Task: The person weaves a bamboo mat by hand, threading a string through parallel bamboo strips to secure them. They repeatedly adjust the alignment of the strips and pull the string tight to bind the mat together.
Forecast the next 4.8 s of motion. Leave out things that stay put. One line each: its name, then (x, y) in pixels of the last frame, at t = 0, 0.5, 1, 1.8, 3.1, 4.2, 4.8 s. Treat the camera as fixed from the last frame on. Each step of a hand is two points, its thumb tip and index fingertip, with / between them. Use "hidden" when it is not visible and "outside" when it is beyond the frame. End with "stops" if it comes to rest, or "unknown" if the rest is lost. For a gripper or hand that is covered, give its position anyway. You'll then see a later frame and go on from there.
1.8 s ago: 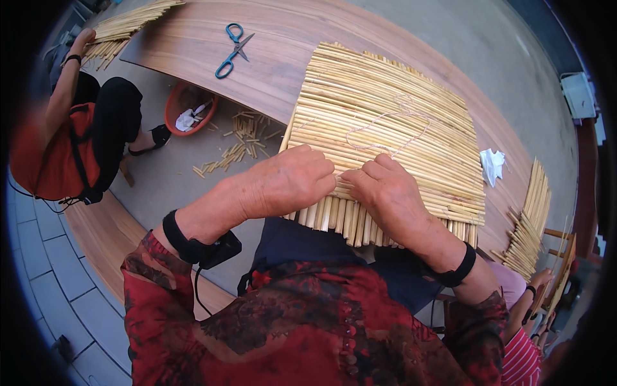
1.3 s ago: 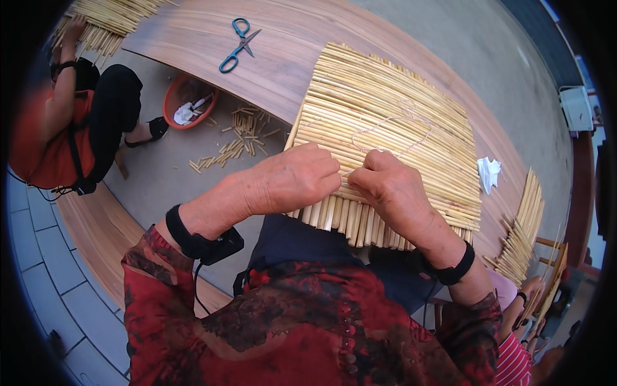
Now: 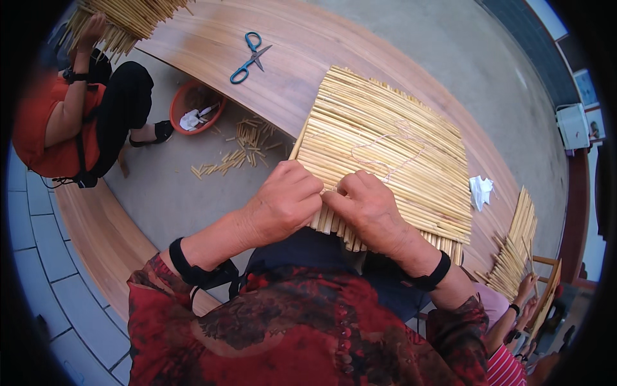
woven bamboo strip mat: (384, 159) (385, 167) (391, 180) (391, 180) (373, 147) (371, 144) (370, 141)
thin white string with needle: (388, 152) (392, 192) (372, 267) (318, 266) (298, 250) (299, 243) (297, 241)
left hand: (312, 211)/(310, 204) (328, 209)/(353, 179) (238, 278)/(238, 275) (201, 191)/(208, 185) (279, 162)/(280, 158) (305, 178)/(304, 167) (305, 177)/(304, 166)
right hand: (341, 209)/(337, 201) (469, 185)/(457, 184) unknown

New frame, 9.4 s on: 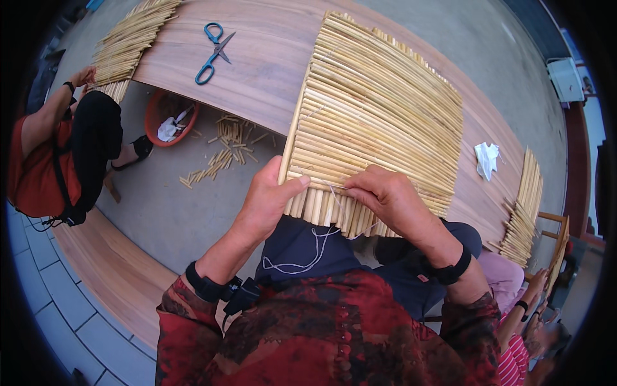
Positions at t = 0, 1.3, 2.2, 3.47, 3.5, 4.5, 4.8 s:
right hand: (349, 194)/(347, 184) (346, 191)/(343, 187) (365, 185)/(363, 182) (366, 187)/(363, 185) (364, 188)/(363, 185) (363, 188)/(361, 185) (360, 190)/(357, 185)

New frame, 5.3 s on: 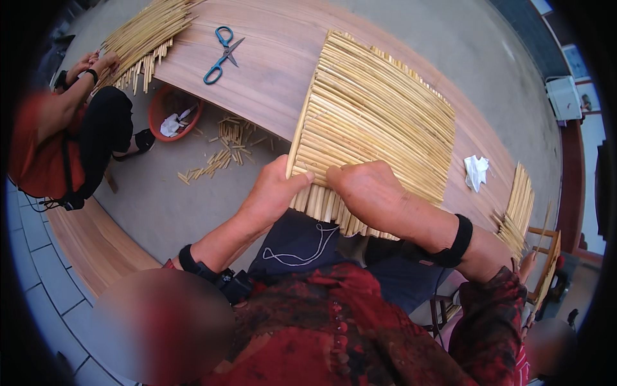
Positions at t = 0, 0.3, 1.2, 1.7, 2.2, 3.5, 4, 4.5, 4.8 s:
woven bamboo strip mat: (374, 130) (388, 126) (529, 159) (540, 175) (524, 246) (446, 341) (422, 334) (406, 328) (408, 322)
thin white string with needle: (316, 249) (473, 290) (473, 290) (473, 290) (473, 290) (406, 329) (388, 330) (450, 324) (493, 313)
left hand: (311, 173)/(312, 162) (341, 150)/(347, 146) (499, 129)/(510, 96) unknown
right hand: (343, 186)/(342, 183) (361, 214)/(388, 157) (554, 241)/(563, 221) (558, 258)/(567, 236) (512, 293)/(538, 264) (443, 355)/(448, 353) (427, 353)/(434, 351) (404, 360)/(414, 356) (395, 361)/(396, 353)

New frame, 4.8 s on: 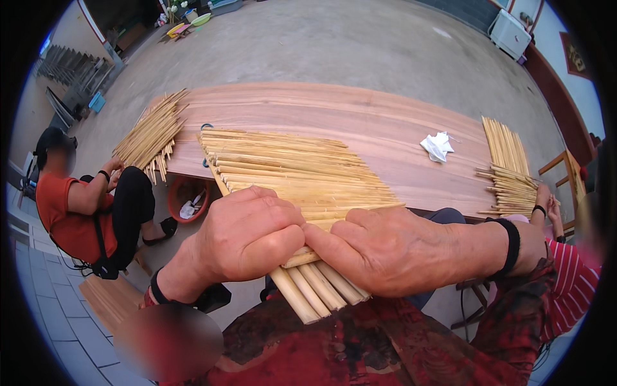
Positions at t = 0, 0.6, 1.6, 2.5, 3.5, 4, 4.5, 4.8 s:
woven bamboo strip mat: (308, 201) (365, 98) (318, 111) (312, 106) (340, 121) (363, 128) (346, 127) (362, 119)
thin white string with needle: (401, 185) (441, 124) (365, 12) (335, 135) (387, 87) (418, 30) outside outside
left hand: (294, 244)/(295, 233) (339, 77)/(306, 34) (273, 45)/(228, 30) (261, 70)/(222, 55) (287, 113)/(240, 86) (304, 135)/(255, 103) (310, 123)/(267, 94) (314, 130)/(266, 97)
right hand: (346, 260)/(325, 237) (459, 116)/(471, 104) (298, 75)/(293, 57) (409, 219)/(408, 225) (410, 62)/(406, 69) outside unknown

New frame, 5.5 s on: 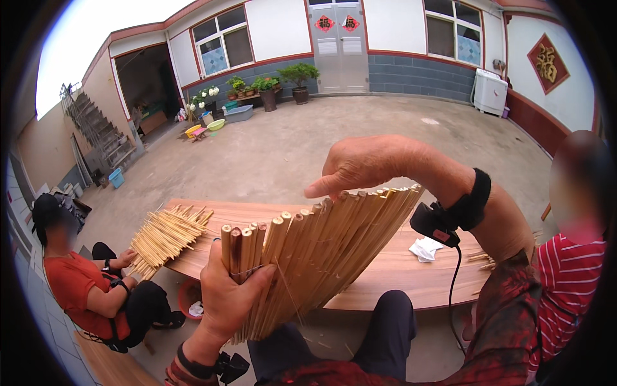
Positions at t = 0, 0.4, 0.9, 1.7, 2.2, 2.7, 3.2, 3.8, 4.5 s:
woven bamboo strip mat: (310, 259) (310, 256) (310, 254) (298, 247) (297, 254) (295, 243) (305, 249) (311, 252) (322, 251)
thin white string with needle: (291, 289) (313, 204) (310, 284) (287, 288) (284, 280) (325, 267) (302, 320) (310, 335) (336, 315)
left hand: (269, 265)/(243, 246) (274, 265)/(248, 244) (280, 253)/(254, 231) (270, 227)/(245, 210) (270, 217)/(245, 204) (263, 219)/(240, 207) (291, 229)/(264, 214) (304, 226)/(276, 216) (315, 226)/(287, 212)
right hand: (302, 194)/(333, 194) (311, 191)/(323, 196) (331, 102)/(332, 98) (279, 249)/(283, 248) (307, 250)/(306, 264) (359, 276)/(369, 265) (304, 228)/(307, 225) (312, 241)/(315, 246) (348, 241)/(341, 251)

